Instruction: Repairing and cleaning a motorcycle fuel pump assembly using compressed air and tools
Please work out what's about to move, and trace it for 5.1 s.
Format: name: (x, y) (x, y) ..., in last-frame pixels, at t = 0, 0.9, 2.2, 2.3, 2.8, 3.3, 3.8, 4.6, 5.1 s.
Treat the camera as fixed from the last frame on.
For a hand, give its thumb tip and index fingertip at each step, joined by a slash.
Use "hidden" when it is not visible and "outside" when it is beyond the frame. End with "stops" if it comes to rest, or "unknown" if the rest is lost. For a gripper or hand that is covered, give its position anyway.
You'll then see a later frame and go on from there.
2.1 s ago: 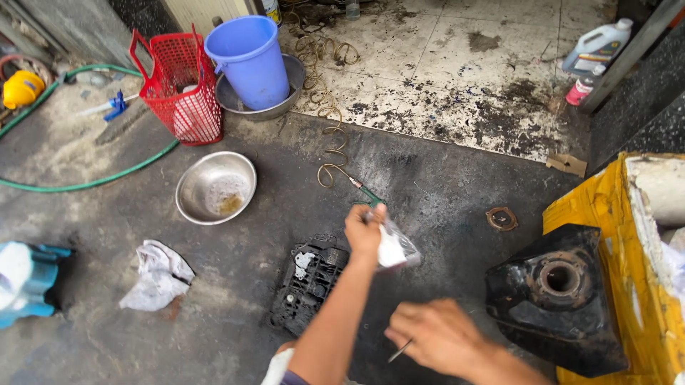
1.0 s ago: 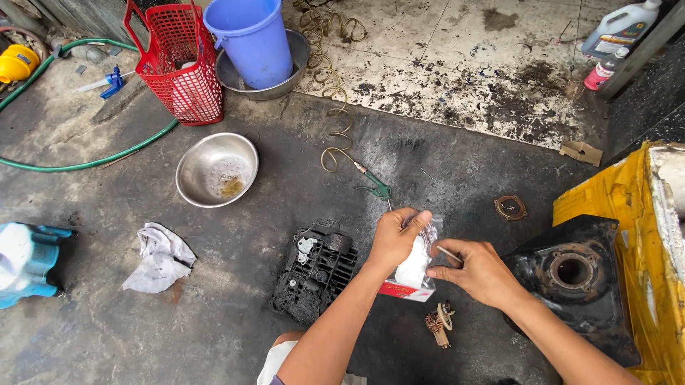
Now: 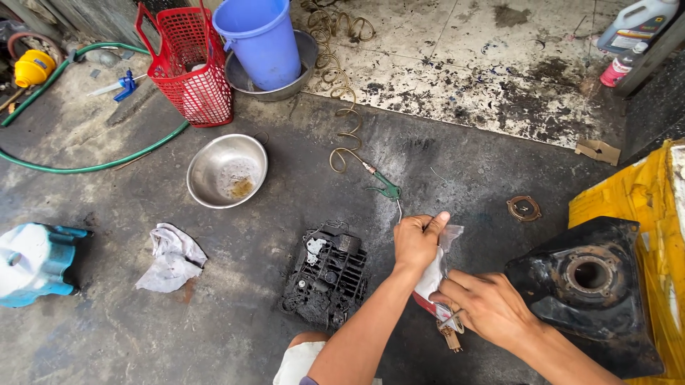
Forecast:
clear plastic bag with red label: (437, 273) (461, 264) (472, 237) (463, 233) (458, 246) (450, 236) (330, 298) stops
white fuel strainer: (430, 278) (458, 279) (474, 236) (463, 233) (451, 247) (464, 238) (483, 229) (457, 245) (442, 242)
metal hex key: hidden (485, 245) (538, 219) (529, 221) (503, 238) (532, 225) (560, 226) (502, 336) (502, 336)
left hand: (444, 216)/(438, 239) (472, 260)/(462, 242) (472, 249)/(437, 204) (462, 241)/(412, 192) (447, 222)/(445, 218) (437, 214)/(436, 215) (479, 255)/(448, 189) (464, 254)/(456, 240) (437, 247)/(451, 237)
right hand: (456, 303)/(441, 294) (472, 257)/(471, 260) (517, 213)/(507, 221) (511, 217)/(500, 225) (477, 246)/(483, 236) (488, 234)/(509, 221) (508, 225)/(530, 225) (461, 339)/(486, 332) (443, 315)/(465, 329)

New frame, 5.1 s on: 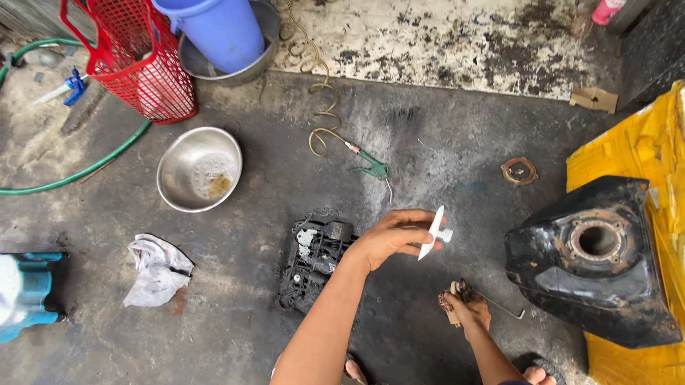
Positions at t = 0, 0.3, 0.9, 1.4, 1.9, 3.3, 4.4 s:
white fuel strainer: (433, 232) (431, 230) (473, 260) (466, 279) (479, 288) (456, 290) (482, 303)
beige fuel pump assembly: (454, 302) (460, 284) (572, 253) (574, 259) (558, 255) (579, 302) (554, 272)
left hand: (429, 239)/(443, 224) (425, 234)/(443, 223) (468, 274)/(485, 233) (459, 289)/(484, 250) (477, 261)/(491, 239) (492, 296)/(487, 262) (484, 281)/(500, 288)
right hand: (444, 293)/(467, 304) (453, 282)/(460, 276) (601, 238)/(564, 225) (629, 249)/(576, 223) (609, 250)/(554, 226) (554, 334)/(597, 219) (526, 292)/(522, 245)

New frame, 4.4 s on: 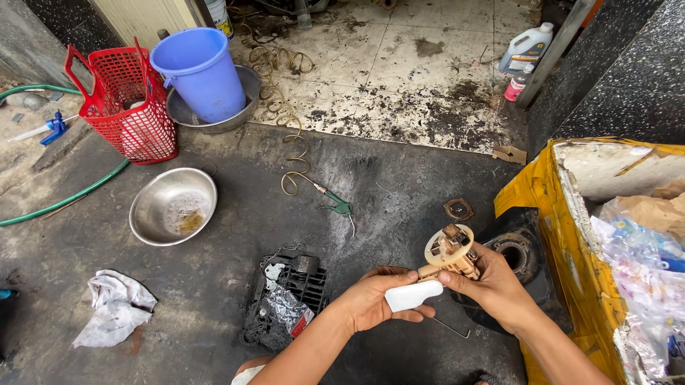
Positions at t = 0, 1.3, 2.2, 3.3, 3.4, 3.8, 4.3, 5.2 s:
white fuel strainer: (413, 294) (406, 295) (413, 311) (421, 288) (418, 287) (422, 295) (424, 300) (417, 286)
beige fuel pump assembly: (451, 255) (466, 318) (467, 322) (465, 321) (463, 321) (466, 329) (468, 334) (476, 324)
left hand: (412, 274)/(427, 283) (421, 314)/(424, 291) (427, 324)/(427, 308) (423, 314)/(423, 294) (424, 315)/(423, 293) (428, 321)/(426, 302) (429, 325)/(429, 311) (413, 313)/(415, 285)
right hand: (441, 279)/(439, 246) (447, 312)/(438, 301) (454, 330)/(438, 311) (453, 327)/(443, 301) (453, 329)/(446, 302) (454, 341)/(447, 314) (459, 348)/(449, 315) (460, 342)/(451, 307)

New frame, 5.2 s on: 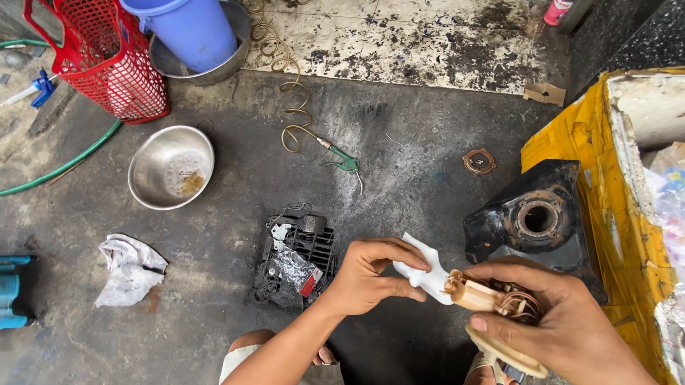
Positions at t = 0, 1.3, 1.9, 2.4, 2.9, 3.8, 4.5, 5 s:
white fuel strainer: (425, 268) (424, 285) (425, 285) (425, 286) (421, 295) (431, 300) (435, 307) (429, 237)
beige fuel pump assembly: (495, 310) (477, 326) (480, 325) (480, 327) (473, 334) (482, 341) (489, 340) (472, 300)
left hand: (420, 299)/(423, 269) (428, 313)/(430, 288) (429, 312)/(432, 291) (428, 313)/(433, 292) (423, 321)/(424, 297) (433, 322)/(434, 308) (439, 329)/(440, 315) (438, 295)/(412, 208)
right hand: (474, 330)/(466, 288) (459, 343)/(450, 302) (461, 342)/(452, 302) (461, 341)/(450, 308) (453, 342)/(440, 313) (459, 351)/(449, 328) (468, 351)/(460, 331) (460, 294)/(460, 259)

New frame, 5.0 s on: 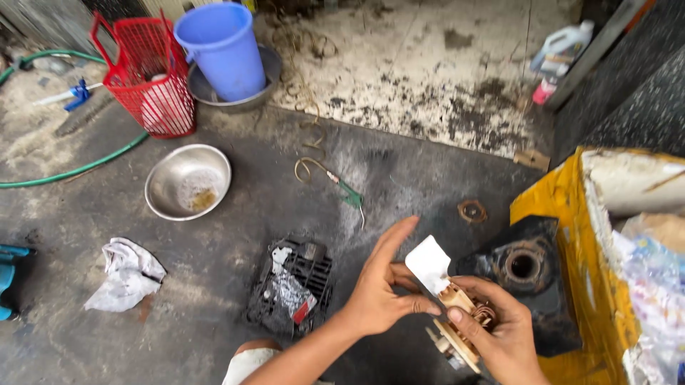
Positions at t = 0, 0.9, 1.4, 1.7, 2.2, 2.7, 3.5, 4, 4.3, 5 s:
white fuel strainer: (428, 264) (484, 256) (479, 322) outside (460, 369) (408, 329) (395, 330) (384, 328) (384, 326) (375, 314)
beige fuel pump assembly: (462, 323) (436, 296) (424, 326) outside (402, 338) (370, 293) (358, 293) (349, 295) (348, 294) (338, 291)
left hand: (436, 309)/(419, 233) (443, 327)/(439, 281) (426, 324)/(436, 308) outside/(498, 376) (384, 294)/(383, 264) (384, 282)/(367, 261) (371, 283)/(354, 260) (363, 288)/(347, 262) (359, 286)/(344, 261) (350, 282)/(333, 258)
right hand: (452, 317)/(454, 285) (469, 301)/(489, 256) (478, 340)/(472, 328) outside (442, 375)/(449, 354) (412, 342)/(412, 325) (400, 340)/(403, 327) (389, 347)/(390, 331) (388, 340)/(389, 326) (382, 331)/(382, 319)

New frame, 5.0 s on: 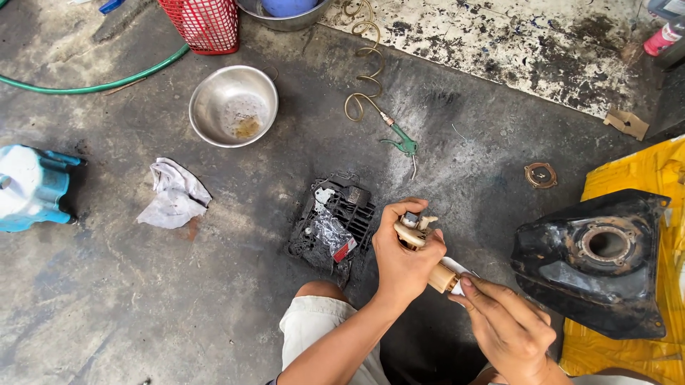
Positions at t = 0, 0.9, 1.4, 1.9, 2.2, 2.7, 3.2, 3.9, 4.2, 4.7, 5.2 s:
white fuel strainer: (458, 278) (489, 278) (502, 292) (501, 300) (518, 297) (518, 323) (497, 318) (475, 286) (471, 280) (465, 279) (459, 272)
beige fuel pump assembly: (423, 249) (428, 243) (447, 262) (450, 270) (460, 262) (470, 298) (461, 271) (447, 237) (435, 230) (442, 228) (431, 219)
left hand: (437, 241)/(422, 213) (446, 233)/(396, 184) (458, 235)/(431, 203) (455, 234)/(453, 233) (473, 246)/(455, 226) (495, 328)/(405, 250) (450, 291)/(444, 228) (433, 229)/(442, 204) (425, 216)/(427, 197) (443, 222)/(446, 198) (429, 209)/(434, 192)
right hand: (462, 296)/(468, 284) (465, 313)/(491, 259) (487, 300)/(492, 267) (475, 319)/(490, 272) (495, 319)/(507, 267) (519, 349)/(517, 312) (481, 336)/(495, 308) (461, 299)/(476, 265) (456, 291)/(468, 258) (448, 286)/(463, 256) (441, 280)/(456, 248)

